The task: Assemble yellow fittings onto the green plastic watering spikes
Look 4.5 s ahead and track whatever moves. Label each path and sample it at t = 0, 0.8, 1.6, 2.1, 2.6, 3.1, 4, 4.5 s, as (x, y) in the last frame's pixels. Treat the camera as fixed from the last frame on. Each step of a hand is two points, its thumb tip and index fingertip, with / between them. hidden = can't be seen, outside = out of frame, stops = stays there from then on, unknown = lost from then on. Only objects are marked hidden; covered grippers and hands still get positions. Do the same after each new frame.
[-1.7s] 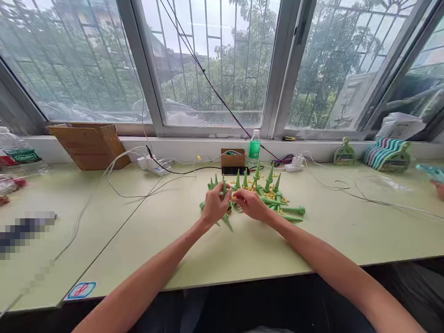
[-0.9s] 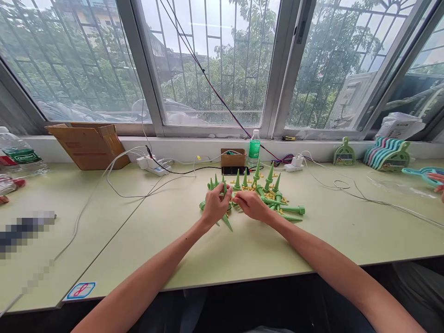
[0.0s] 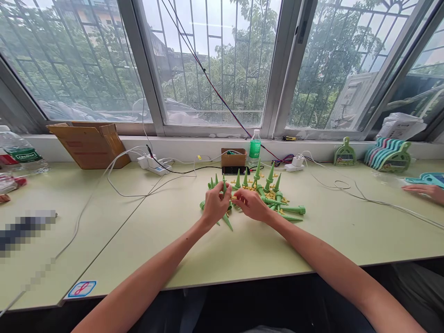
green plastic watering spike: (225, 190) (225, 190) (226, 191) (226, 191) (226, 192) (226, 192) (229, 193) (237, 200)
small yellow fitting: (232, 195) (233, 196) (234, 196) (234, 197) (234, 196) (234, 197) (244, 187) (244, 186)
left hand: (232, 187)/(230, 193) (233, 189)/(230, 195) (234, 190)/(231, 195) (234, 190)/(231, 196) (234, 190)/(231, 196) (234, 191)/(231, 197) (238, 192)/(235, 195) (245, 202)/(241, 206)
right hand: (234, 201)/(235, 201) (234, 202)/(240, 206) (234, 202)/(242, 208) (234, 202)/(245, 208) (234, 202)/(245, 207) (235, 202)/(244, 208) (246, 184)/(246, 196) (247, 184)/(247, 194)

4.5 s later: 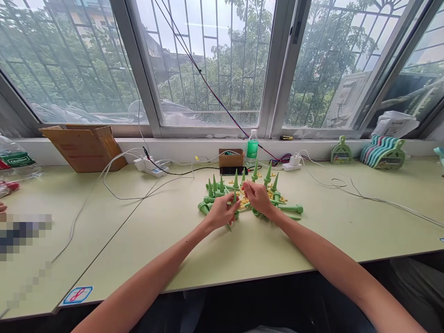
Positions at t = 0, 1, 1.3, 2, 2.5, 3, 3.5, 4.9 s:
small yellow fitting: (242, 186) (236, 193) (235, 192) (231, 194) (231, 199) hidden hidden hidden
left hand: (242, 202)/(239, 206) (241, 207)/(240, 209) (238, 195)/(235, 203) (231, 188)/(230, 193) (230, 188)/(230, 194) (232, 188)/(233, 192) (233, 188)/(235, 191) (239, 207)/(239, 201)
right hand: (244, 184)/(245, 194) (236, 194)/(237, 199) (238, 191)/(239, 199) (234, 200)/(237, 202) (233, 203)/(237, 206) (231, 205)/(236, 210) (230, 206)/(235, 210) (237, 192)/(237, 198)

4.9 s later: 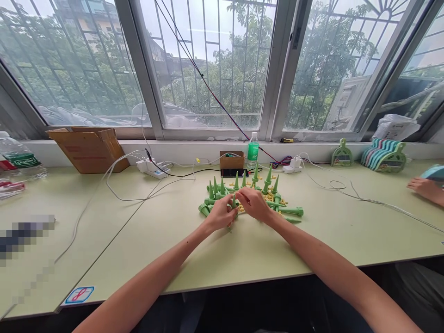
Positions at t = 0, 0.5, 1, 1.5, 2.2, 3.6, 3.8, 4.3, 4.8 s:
green plastic watering spike: (234, 203) (233, 207) (233, 209) (236, 202) (243, 170) (237, 173) (236, 174) (238, 176) (237, 178)
left hand: (240, 209)/(240, 204) (237, 211)/(240, 203) (236, 211)/(240, 203) (240, 206)/(240, 200) (246, 215)/(243, 223) (248, 219)/(246, 227) stops
right hand: (238, 195)/(238, 200) (233, 200)/(233, 202) (233, 200)/(236, 207) (240, 194)/(242, 199) (246, 156)/(248, 164) (235, 158)/(238, 164) (235, 161)/(238, 166) (236, 163)/(239, 168) (236, 166)/(240, 171)

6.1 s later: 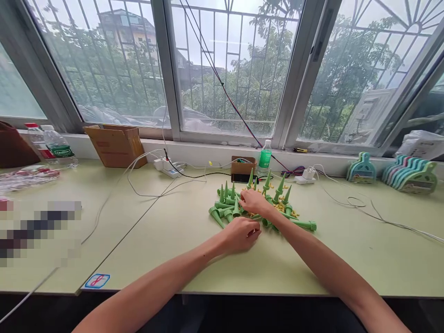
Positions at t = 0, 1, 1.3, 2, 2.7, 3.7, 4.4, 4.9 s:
green plastic watering spike: (248, 191) (243, 195) (244, 193) (240, 195) (239, 195) (242, 198) stops
left hand: (258, 232)/(252, 240) (254, 215)/(251, 229) (242, 198)/(242, 206) (244, 198)/(241, 206) (241, 195)/(237, 201) (245, 199)/(242, 193) stops
right hand: (241, 201)/(244, 203) (244, 200)/(244, 198) (245, 200)/(245, 195) (243, 203)/(239, 199) (241, 205)/(240, 194) (248, 207)/(248, 208) stops

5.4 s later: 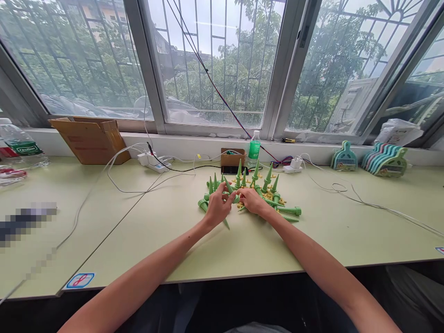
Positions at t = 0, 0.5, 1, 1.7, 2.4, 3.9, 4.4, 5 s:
green plastic watering spike: (230, 190) (230, 190) (229, 189) (223, 186) (220, 186) (227, 187) (228, 190) (230, 192)
left hand: (237, 193)/(233, 185) (235, 192)/(232, 186) (234, 191)/(232, 186) (230, 187)/(227, 186) (226, 185)/(223, 189) (232, 191)/(229, 190) (235, 197)/(233, 190) (236, 198)/(235, 191)
right hand: (240, 198)/(237, 198) (239, 198)/(236, 197) (237, 201)/(237, 198) (237, 199)/(234, 196) (235, 191)/(230, 191) (234, 193)/(231, 195) stops

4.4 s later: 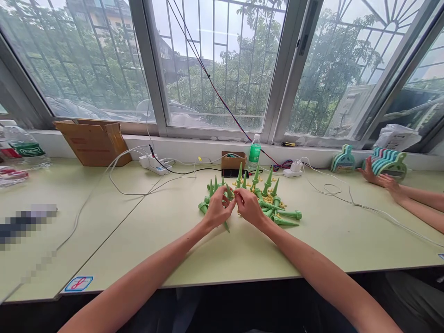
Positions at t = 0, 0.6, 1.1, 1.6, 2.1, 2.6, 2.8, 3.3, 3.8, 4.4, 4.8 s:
left hand: (235, 200)/(234, 193) (237, 201)/(236, 194) (238, 201)/(237, 193) (236, 195)/(232, 202) (235, 194)/(227, 202) (234, 193)/(228, 200) (234, 193)/(230, 200) (235, 195)/(229, 203) (231, 189)/(227, 197) (231, 192)/(227, 197) (233, 195)/(228, 200)
right hand: (237, 194)/(232, 196) (237, 194)/(233, 197) (238, 194)/(235, 196) (238, 193)/(235, 195) (239, 192)/(235, 194) (238, 192)/(236, 195) (238, 192)/(235, 194) (238, 193)/(235, 195) (237, 194)/(234, 197) (234, 195)/(234, 202) (234, 196)/(236, 205)

